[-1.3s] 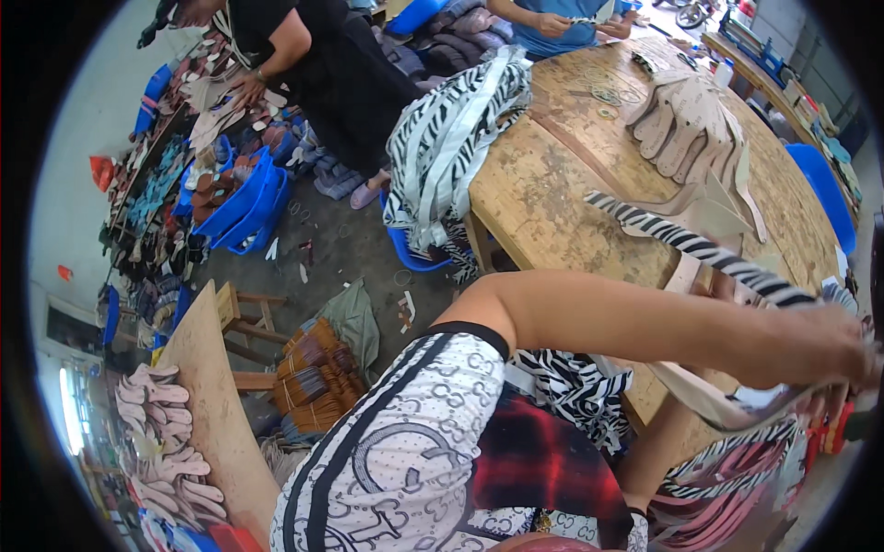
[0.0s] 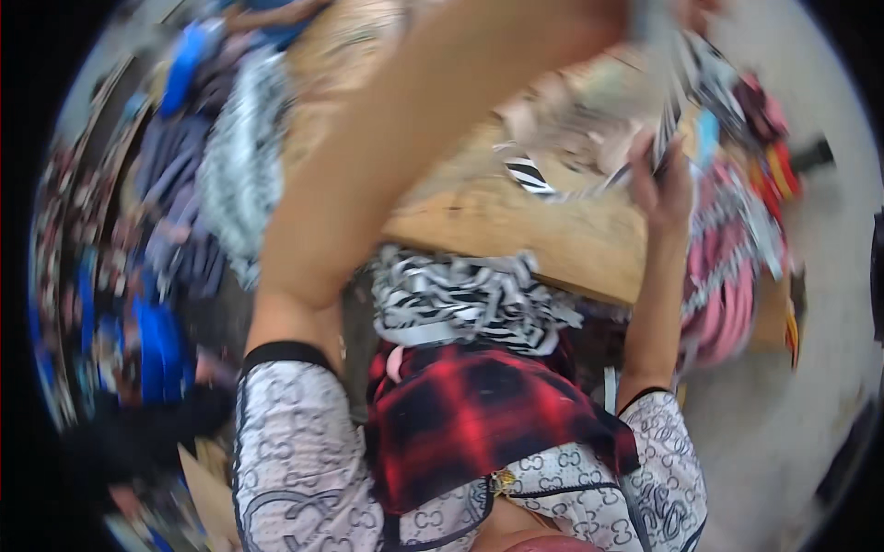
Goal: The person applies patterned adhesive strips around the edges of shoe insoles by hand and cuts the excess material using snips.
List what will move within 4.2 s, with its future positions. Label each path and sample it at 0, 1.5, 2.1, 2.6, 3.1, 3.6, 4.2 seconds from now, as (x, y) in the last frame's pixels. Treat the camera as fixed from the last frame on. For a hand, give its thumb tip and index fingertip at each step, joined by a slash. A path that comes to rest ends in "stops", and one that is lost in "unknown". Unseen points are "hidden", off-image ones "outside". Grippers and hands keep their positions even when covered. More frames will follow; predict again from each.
pointed pink and cream insole: hidden (572, 193) (572, 269) (640, 243) (605, 268) (599, 255) (628, 268)
zebra-print adhesive strip: (649, 152) (617, 162) (595, 190) (600, 202) (595, 240) (602, 231) (636, 239)
small black thread snips: hidden (623, 241) hidden hidden hidden hidden (663, 267)
left hand: outside/(718, 21) (591, 207)/(565, 154) (578, 171)/(574, 162) (546, 192)/(572, 211) (541, 310)/(569, 263) (578, 310)/(587, 255) (613, 338)/(599, 283)
right hand: (690, 138)/(651, 135) (615, 208)/(604, 191) (609, 240)/(595, 223) (577, 279)/(605, 218) (610, 243)/(589, 241) (602, 278)/(607, 241) (638, 250)/(634, 250)

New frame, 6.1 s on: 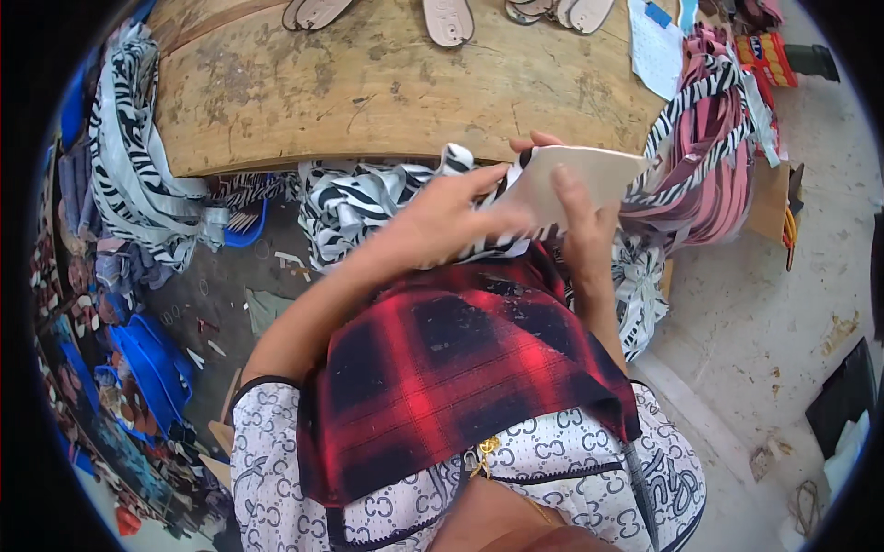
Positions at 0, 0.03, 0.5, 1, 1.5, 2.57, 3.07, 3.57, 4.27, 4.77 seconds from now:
pointed pink and cream insole: (539, 200) (520, 210) (485, 215) (220, 3) hidden hidden hidden hidden hidden hidden
pointed pink and cream insole: (320, 11) (320, 11) (320, 11) (320, 11) (320, 11) (320, 11) (320, 11) (320, 11) (320, 11) outside
zebra-print adhesive strip: (504, 241) (485, 250) (457, 210) (245, 27) hidden hidden hidden hidden hidden hidden
zebra-print adhesive strip: (684, 108) (684, 108) (684, 108) (684, 108) (686, 123) (488, 120) (441, 118) (499, 123) (507, 108) (636, 160)
small black thread snips: hidden hidden hidden (638, 109) (744, 69) hidden (689, 96) (558, 108) (546, 137) (824, 341)
left hand: (513, 203)/(512, 184) (514, 187)/(512, 197) (476, 235)/(490, 220) (177, 15)/(191, 6) outside (127, 311)/(120, 304) (414, 117)/(440, 127) (505, 147)/(500, 103) (480, 117)/(490, 106) outside
right hand: (552, 180)/(541, 141) (555, 170)/(533, 140) (514, 155)/(480, 152) (621, 84)/(603, 74) (731, 55)/(733, 63) (718, 126)/(720, 111) (705, 41)/(665, 46) (521, 112)/(508, 112) (522, 119)/(499, 128) (845, 342)/(844, 325)

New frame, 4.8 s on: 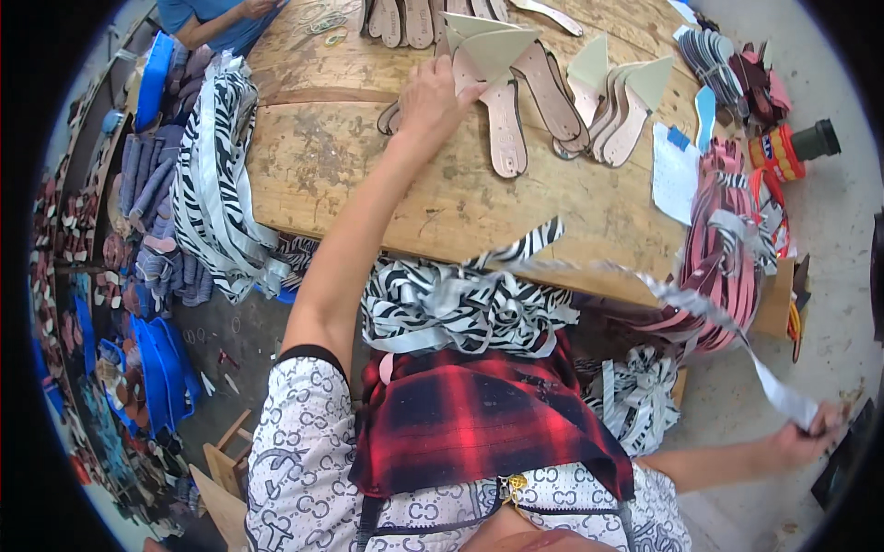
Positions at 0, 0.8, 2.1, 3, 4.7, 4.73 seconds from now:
pointed pink and cream insole: (449, 83) (490, 141) (501, 292) (511, 305) (512, 331) (512, 331)
zebra-print adhesive strip: (656, 287) (551, 217) (596, 251) (522, 258) stops
small black thread snips: (818, 425) (548, 149) (552, 247) hidden (618, 260) (618, 259)
left hand: (484, 90)/(456, 62) (505, 123)/(521, 132) (486, 311)/(552, 241) (482, 360)/(501, 294) (526, 305)/(514, 308) (526, 309)/(506, 312)
right hand: (838, 419)/(838, 405) (536, 151)/(533, 151) (534, 256)/(522, 258) (585, 291)/(566, 276) (616, 239)/(592, 259) (617, 239)/(594, 259)

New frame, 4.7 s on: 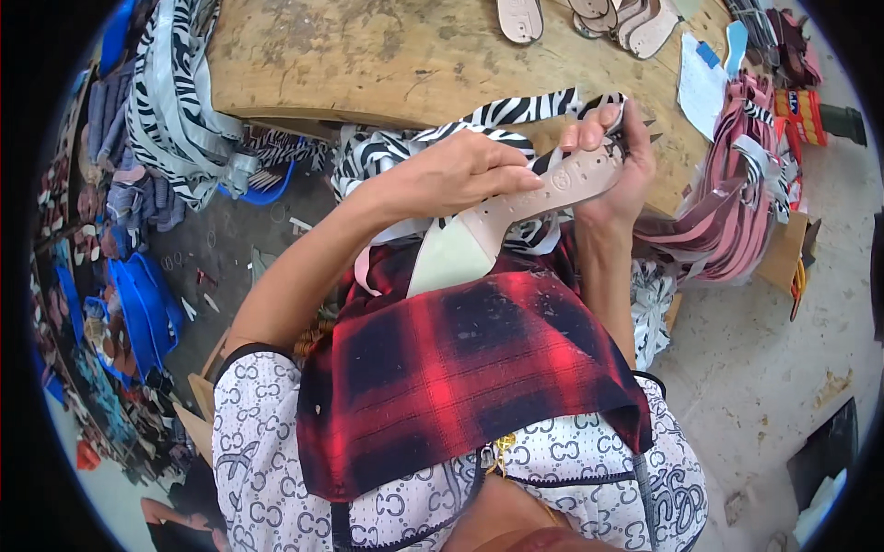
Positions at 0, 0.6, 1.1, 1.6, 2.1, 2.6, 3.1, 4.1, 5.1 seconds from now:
pointed pink and cream insole: (504, 213) (512, 141) (467, 155) (557, 108) (446, 137) (488, 212) (550, 235) (551, 214) (572, 185)
zebra-print adhesive strip: (525, 110) (579, 64) (606, 102) (670, 40) (606, 36) (638, 99) (673, 90) (659, 139) (676, 130)
small black thread snips: (646, 132) (624, 90) (708, 116) hidden hidden hidden hidden (635, 188) hidden
left hand: (530, 180)/(501, 184) (528, 194)/(522, 98) (508, 189)/(521, 99) (613, 39)/outside (422, 16)/outside (485, 73)/(488, 50) (546, 105)/(551, 96) (544, 70)/(543, 59) (525, 225)/(559, 164)
right hand: (644, 110)/(617, 126) (625, 48)/(571, 37) (676, 78)/(638, 79) (650, 18)/(624, 10) (775, 133)/(767, 125) (578, 92)/(589, 56) (761, 97)/(769, 84) (598, 150)/(580, 127) (614, 127)/(584, 122)

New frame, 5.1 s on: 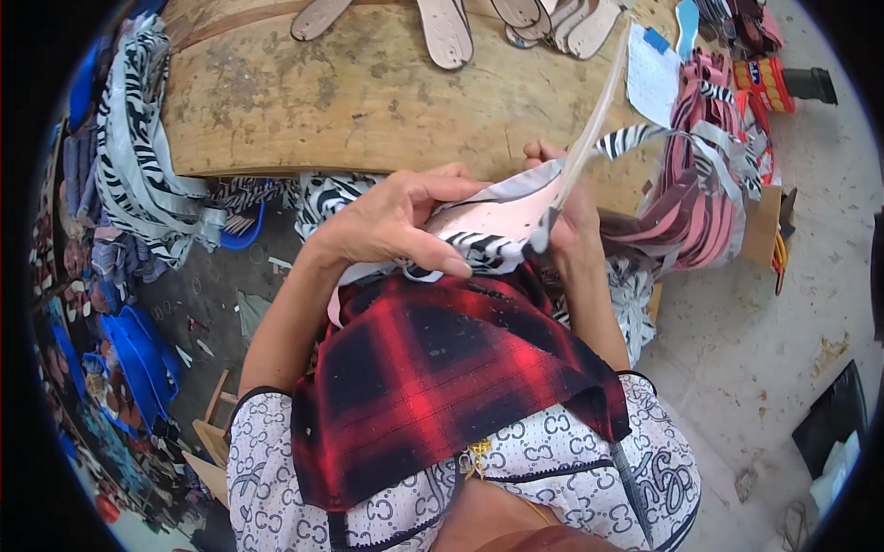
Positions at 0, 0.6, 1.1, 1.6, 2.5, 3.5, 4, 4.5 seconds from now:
pointed pink and cream insole: (518, 214) (510, 240) (476, 216) (450, 176) (569, 195) (421, 158) outside outside
pointed pink and cream insole: (443, 28) (443, 28) (443, 28) (443, 28) (443, 28) (443, 28) (443, 28) outside
zebra-print adhesive strip: (622, 141) (587, 163) (540, 127) (567, 152) (628, 105) (623, 149) (622, 153) (651, 158)
small black thread snips: hidden hidden hidden hidden (647, 154) (539, 140) (555, 141) (573, 142)
left hand: (467, 268)/(499, 198) (455, 284)/(495, 225) (430, 262)/(466, 198) (479, 233)/(463, 142) (553, 279)/(568, 161) (434, 229)/(434, 115) outside outside
right hand: (561, 144)/(529, 145) (543, 167)/(515, 185) (521, 147)/(486, 150) (474, 173)/(483, 120) (608, 126)/(597, 123) (538, 121)/(517, 126) (526, 129)/(509, 106) (555, 134)/(565, 117)

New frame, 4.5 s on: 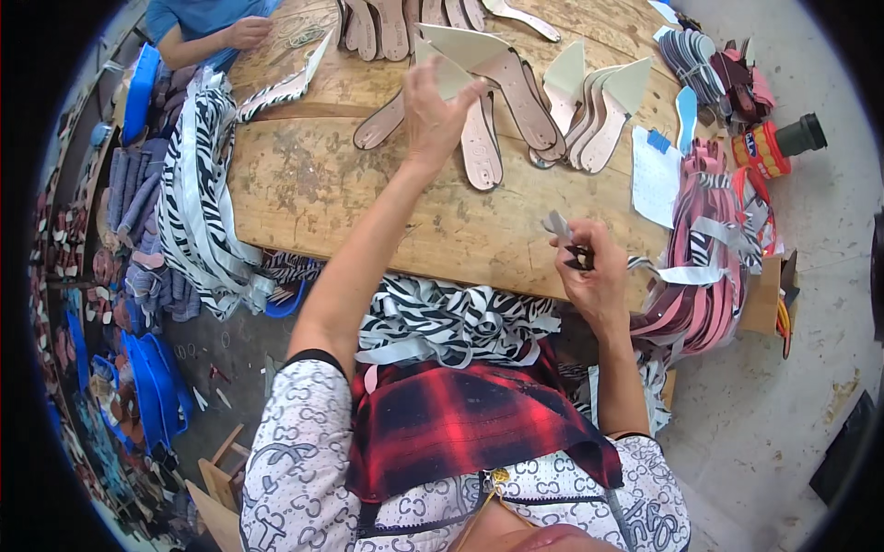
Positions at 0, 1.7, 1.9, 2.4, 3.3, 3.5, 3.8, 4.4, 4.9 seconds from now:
pointed pink and cream insole: (470, 121) (518, 281) (511, 282) (483, 284) (553, 257) (501, 269) (487, 261) (507, 320) (498, 301)
zebra-print adhesive strip: (642, 264) (614, 263) (621, 271) (597, 308) (655, 294) (564, 240) (559, 245) (582, 291) (578, 248)
small black thread snips: (579, 257) (564, 208) (575, 218) (549, 265) (584, 210) hidden hidden hidden hidden
left hand: (473, 79)/(425, 60) (510, 243)/(509, 240) (493, 239)/(494, 235) (459, 203)/(462, 207) (516, 242)/(549, 173) (473, 296)/(496, 233) (517, 277)/(504, 283) (488, 383)/(499, 313) (492, 366)/(490, 304)
right hand: (564, 250)/(572, 237) (529, 197)/(546, 182) (540, 213)/(536, 211) (526, 255)/(517, 253) (561, 206)/(553, 221) (567, 211)/(562, 211) (604, 246)/(588, 248) (575, 302)/(559, 296) (579, 257)/(549, 248)

